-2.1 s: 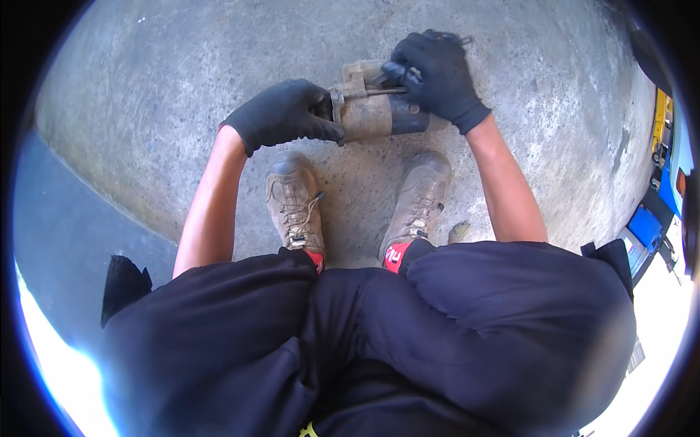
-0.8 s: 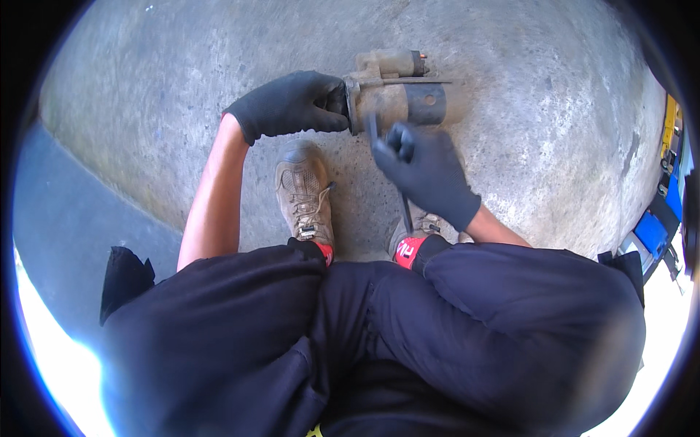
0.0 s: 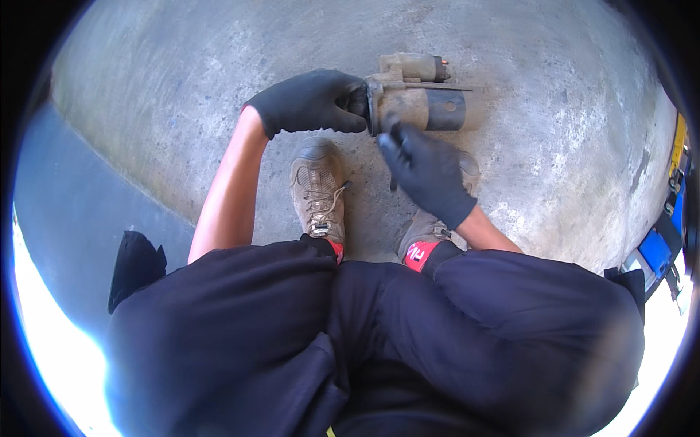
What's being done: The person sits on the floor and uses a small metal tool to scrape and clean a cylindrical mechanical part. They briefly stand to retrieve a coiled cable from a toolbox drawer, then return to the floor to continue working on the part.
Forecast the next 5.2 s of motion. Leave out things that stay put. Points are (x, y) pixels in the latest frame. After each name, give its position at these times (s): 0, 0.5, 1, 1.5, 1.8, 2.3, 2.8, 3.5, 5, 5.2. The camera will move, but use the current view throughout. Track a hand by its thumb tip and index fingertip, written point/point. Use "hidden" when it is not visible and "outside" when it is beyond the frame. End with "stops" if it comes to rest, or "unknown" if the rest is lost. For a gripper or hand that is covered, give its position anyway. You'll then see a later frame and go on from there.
cylindrical metal starter motor: (413, 105) (427, 102) (420, 99) (418, 104) (422, 103) (420, 101) (415, 103) (417, 102) (413, 108) (399, 109)
small black wire brush: (392, 155) (393, 169) (414, 150) (392, 181) (398, 178) (436, 148) (427, 169) (470, 143) (430, 88) (410, 85)
right hand: (382, 149)/(395, 150) (385, 146)/(401, 158) (397, 140)/(409, 156) (388, 152)/(402, 165) (394, 152)/(408, 165) (427, 132)/(429, 155) (441, 138)/(432, 167) (459, 108)/(453, 143) (431, 86)/(433, 76) (426, 75)/(429, 68)

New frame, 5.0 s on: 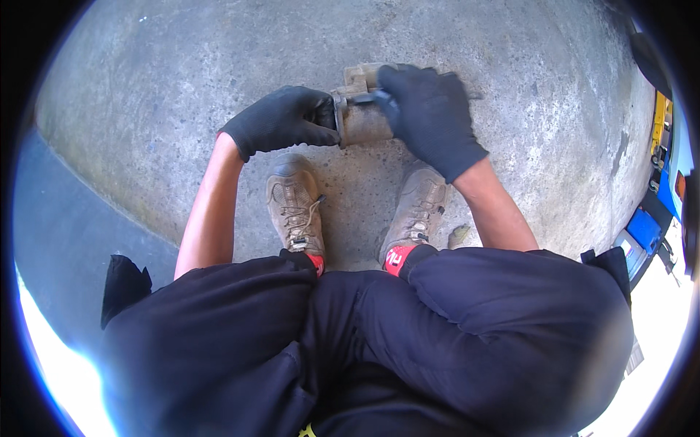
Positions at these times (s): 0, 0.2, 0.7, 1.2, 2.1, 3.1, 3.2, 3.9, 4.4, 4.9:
cylindrical metal starter motor: (372, 118) (358, 121) (373, 114) (377, 111) (377, 113) (378, 112) (386, 112) (378, 115) stops
small black wire brush: (386, 97) (366, 96) (368, 59) (408, 37) (403, 66) (423, 60) (446, 48) (389, 73) (358, 82) (407, 76)
left hand: (331, 137)/(320, 126) (326, 141)/(315, 128) (327, 140)/(313, 129) (331, 137)/(319, 125) (330, 139)/(318, 125) (328, 138)/(315, 126) (331, 137)/(318, 125) (331, 138)/(321, 123) (330, 140)/(317, 125) (313, 138)/(302, 131)
right hand: (386, 95)/(388, 85) (381, 85)/(383, 77) (369, 59)/(375, 56) (399, 43)/(408, 40) (394, 65)/(405, 61) (408, 57)/(417, 52) (423, 48)/(433, 45) (382, 65)/(392, 58) (362, 61)/(374, 56) (379, 77)/(394, 72)

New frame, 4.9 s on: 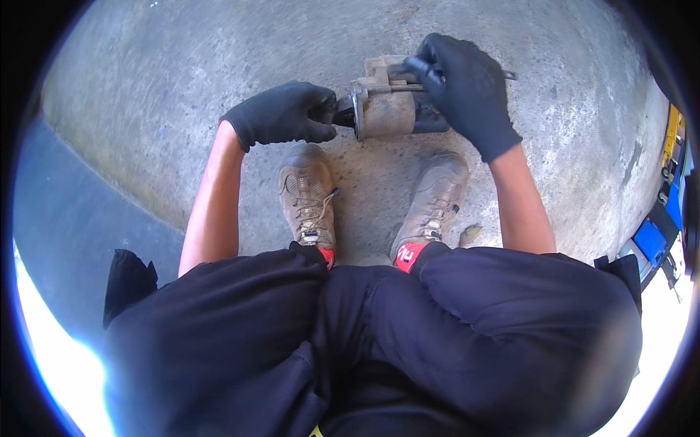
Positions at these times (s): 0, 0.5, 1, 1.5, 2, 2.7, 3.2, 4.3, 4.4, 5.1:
cylindrical metal starter motor: (395, 107) (392, 100) (393, 101) (399, 107) (401, 106) (428, 76) (426, 47) (445, 77) (434, 79) (443, 72)
small black wire brush: (431, 72) (392, 116) (385, 136) (383, 170) (482, 120) (480, 77) (489, 78) (556, 134) (544, 117) (514, 103)
left hand: (331, 130)/(319, 122) (331, 128)/(356, 70) (333, 128)/(361, 71) (335, 140)/(360, 63) (364, 144)/(365, 74) (422, 79)/(384, 32) outside (498, 49)/(483, 41) (496, 50)/(482, 45) (501, 38)/(494, 25)
right hand: (402, 71)/(418, 67) (384, 112)/(391, 105) (375, 143)/(380, 139) (386, 155)/(388, 152) (462, 129)/(467, 119) (481, 80)/(484, 62) (492, 84)/(489, 80) (536, 141)/(530, 129) (532, 131)/(526, 119) (501, 107)/(508, 101)

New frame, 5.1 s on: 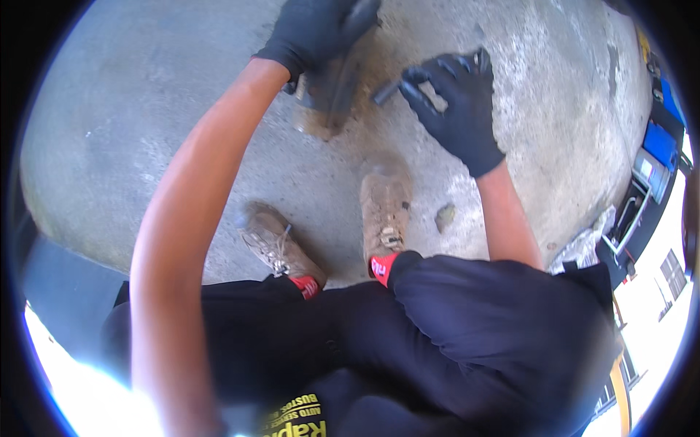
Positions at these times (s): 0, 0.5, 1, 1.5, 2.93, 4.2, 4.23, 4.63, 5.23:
small black wire brush: (421, 76) (385, 75) (357, 113) (392, 100) (364, 132) (396, 64) (410, 49) (373, 71) (385, 63)
left hand: (373, 13)/(363, 2) (383, 22)/outside (385, 20)/outside (384, 21)/outside (375, 20)/(357, 4) (378, 18)/outside stops
right hand: (408, 88)/(412, 78) (373, 89)/(378, 76) (365, 101)/(369, 89) (381, 108)/(388, 104) (367, 137)/(371, 133) (390, 72)/(388, 69) (394, 67)/(393, 63) (385, 72)/(384, 59) (396, 48)/(406, 30)

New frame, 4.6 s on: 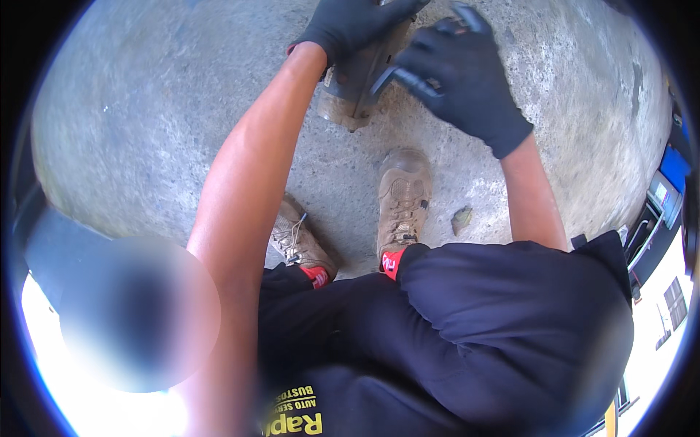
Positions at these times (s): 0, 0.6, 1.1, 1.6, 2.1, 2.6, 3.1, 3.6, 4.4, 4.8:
small black wire brush: (405, 62) (417, 55) (452, 49) (414, 36) (444, 50) (409, 75) (395, 134) (422, 98) (415, 90) (431, 85)
left hand: (416, 13)/outside (409, 10)/outside outside outside outside outside outside stops
right hand: (416, 64)/(417, 52) (429, 42)/(440, 25) (444, 49)/(440, 59) (423, 39)/(418, 46) (440, 45)/(430, 54) (413, 47)/(398, 70) (395, 87)/(386, 114) (415, 60)/(395, 87) (412, 61)/(392, 96) (424, 56)/(401, 89)

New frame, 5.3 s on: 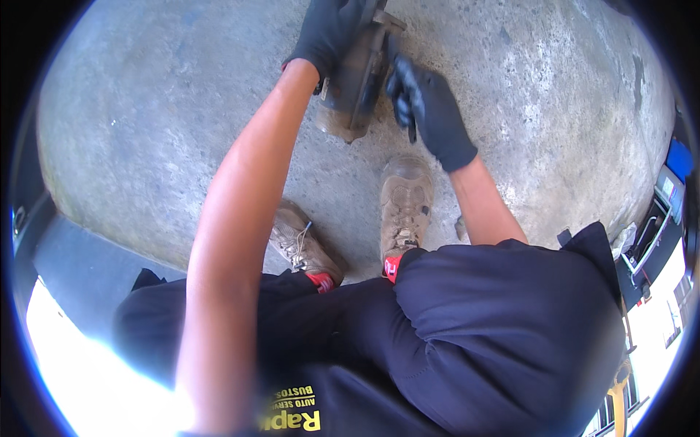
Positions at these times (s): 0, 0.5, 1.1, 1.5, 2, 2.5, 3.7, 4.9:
cylindrical metal starter motor: (359, 79) (364, 79) (362, 67) (341, 73) (341, 73) (341, 73) (352, 70) (356, 70)
small black wire brush: (404, 87) (393, 127) (380, 128) (373, 53) (368, 119) (391, 53) (416, 84) (387, 110)
left hand: (362, 1)/(354, 1) (360, 13)/(359, 13) (349, 7)/(347, 11) (298, 14)/(297, 25) (266, 61)/(277, 55) (276, 62)/(293, 58) (312, 41)/(324, 40) (320, 40)/(324, 39)
right hand: (399, 68)/(393, 109) (385, 115)/(395, 133) (375, 100)/(398, 99) (371, 63)/(391, 50) (360, 113)/(383, 108) (374, 75)/(405, 83) (415, 87)/(409, 109) (405, 91)/(385, 110)

